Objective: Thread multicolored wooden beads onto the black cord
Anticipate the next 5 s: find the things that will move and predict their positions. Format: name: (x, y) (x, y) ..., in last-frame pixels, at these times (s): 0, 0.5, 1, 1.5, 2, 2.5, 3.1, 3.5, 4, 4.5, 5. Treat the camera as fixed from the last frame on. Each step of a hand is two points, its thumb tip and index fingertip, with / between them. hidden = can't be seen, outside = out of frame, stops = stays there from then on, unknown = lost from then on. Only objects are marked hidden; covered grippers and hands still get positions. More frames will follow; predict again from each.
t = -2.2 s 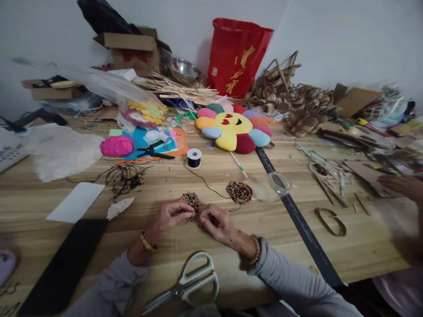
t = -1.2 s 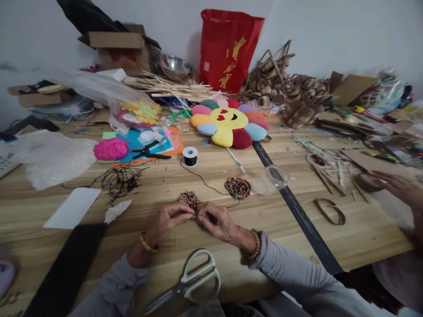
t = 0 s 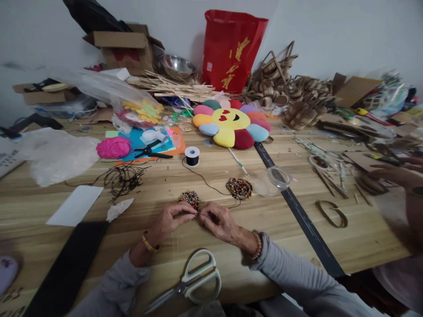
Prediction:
black cord strung with multicolored beads: (198, 217) (198, 217) (198, 217) (198, 218) (197, 220) (201, 217) (210, 212) (217, 207) (203, 212) (201, 215) (198, 219)
left hand: (195, 217)/(196, 216) (195, 219)/(194, 217) (194, 219)/(194, 217) (194, 218)/(194, 216) (195, 222)/(193, 220) (192, 218)/(192, 220) (194, 222)/(191, 226) (197, 220)/(196, 223) (203, 211)/(205, 213) (201, 207)/(204, 211) (195, 212)/(197, 209)
right hand: (203, 217)/(202, 221) (203, 217)/(202, 220) (202, 217)/(202, 221) (201, 220)/(200, 224) (199, 223)/(200, 221) (212, 204)/(208, 210) (194, 258)/(198, 252) (197, 225)/(199, 221) (206, 208)/(207, 210) (204, 210)/(205, 212) (201, 214)/(203, 217)

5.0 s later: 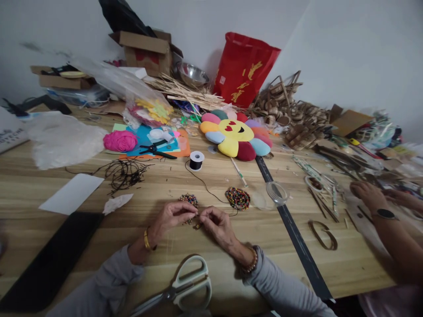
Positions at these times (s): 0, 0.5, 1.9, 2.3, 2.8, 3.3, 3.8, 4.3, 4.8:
left hand: (195, 216)/(197, 213) (195, 218)/(196, 216) (197, 220)/(197, 219) (196, 219)/(197, 219) (197, 220)/(198, 219) (197, 220)/(195, 218) (197, 221)/(194, 219) stops

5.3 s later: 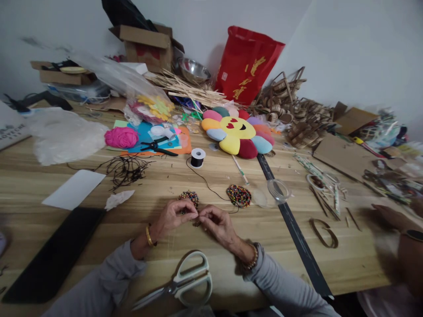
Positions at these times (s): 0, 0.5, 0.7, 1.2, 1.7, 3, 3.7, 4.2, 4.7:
left hand: (197, 215)/(195, 217) (188, 217)/(188, 220) (186, 218)/(186, 222) (189, 214)/(188, 219) (192, 217)/(193, 222) (193, 216)/(192, 217) stops
right hand: (200, 220)/(200, 220) (206, 211)/(207, 210) (206, 211)/(207, 211) (206, 209)/(207, 211) (206, 210)/(206, 212) (199, 218)/(198, 221) stops

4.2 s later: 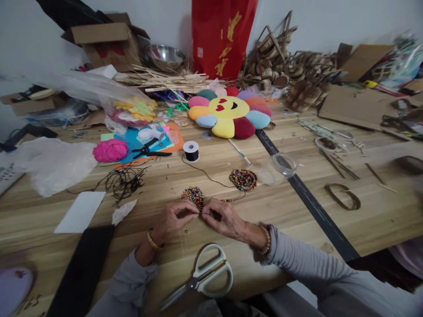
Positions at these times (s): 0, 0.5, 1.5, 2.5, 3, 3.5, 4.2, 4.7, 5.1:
black cord strung with multicolored beads: (202, 215) (201, 215) (201, 214) (218, 203) (215, 205) (218, 203) (202, 218) stops
left hand: (198, 215)/(199, 215) (198, 215)/(199, 215) (200, 215)/(200, 216) (193, 223)/(188, 227) (191, 213)/(187, 218) (200, 220)/(196, 223) (183, 231)/(185, 235) (194, 215)/(194, 214) (196, 218)/(194, 214)
right hand: (204, 216)/(205, 218) (204, 216)/(204, 219) (203, 216)/(204, 219) (205, 229)/(207, 231) (200, 263)/(208, 256) (200, 225)/(203, 222) (202, 213)/(205, 215) (201, 215)/(204, 218) (201, 215)/(203, 219)

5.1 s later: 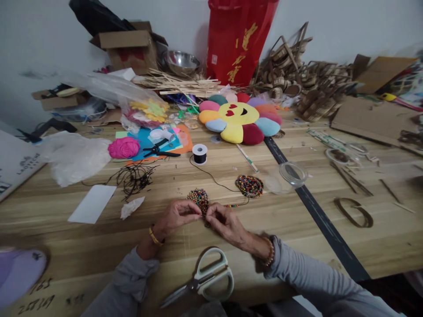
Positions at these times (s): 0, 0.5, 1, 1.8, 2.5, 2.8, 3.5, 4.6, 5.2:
left hand: (201, 219)/(199, 216) (202, 220)/(200, 217) (202, 219)/(200, 216) (202, 220)/(201, 217) (204, 221)/(201, 222) (202, 218)/(200, 220) (203, 212)/(203, 215) (208, 212)/(205, 217) (208, 211)/(205, 215)
right hand: (207, 217)/(208, 221) (206, 219)/(208, 222) (206, 218)/(209, 222) (205, 219)/(208, 222) (205, 224)/(207, 220) (205, 227)/(208, 225) (211, 210)/(214, 209) (210, 210)/(213, 212) (209, 212)/(212, 213)

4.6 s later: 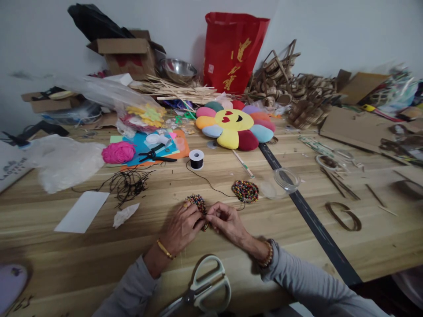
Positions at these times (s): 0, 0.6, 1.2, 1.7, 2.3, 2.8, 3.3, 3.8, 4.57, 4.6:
left hand: (204, 219)/(201, 224) (204, 217)/(202, 221) (198, 215)/(198, 214) (199, 223)/(198, 221) (199, 225)/(198, 221) (199, 222)/(197, 221) (199, 223)/(198, 221) (200, 224)/(200, 222) (202, 227)/(198, 226) (202, 227)/(198, 226)
right hand: (207, 217)/(210, 218) (206, 219)/(209, 220) (205, 221)/(205, 219) (205, 221)/(206, 226) (206, 221)/(207, 226) (205, 222)/(207, 226) (206, 222)/(206, 226) (205, 223)/(205, 229) (203, 230)/(205, 227) (202, 231)/(205, 228)

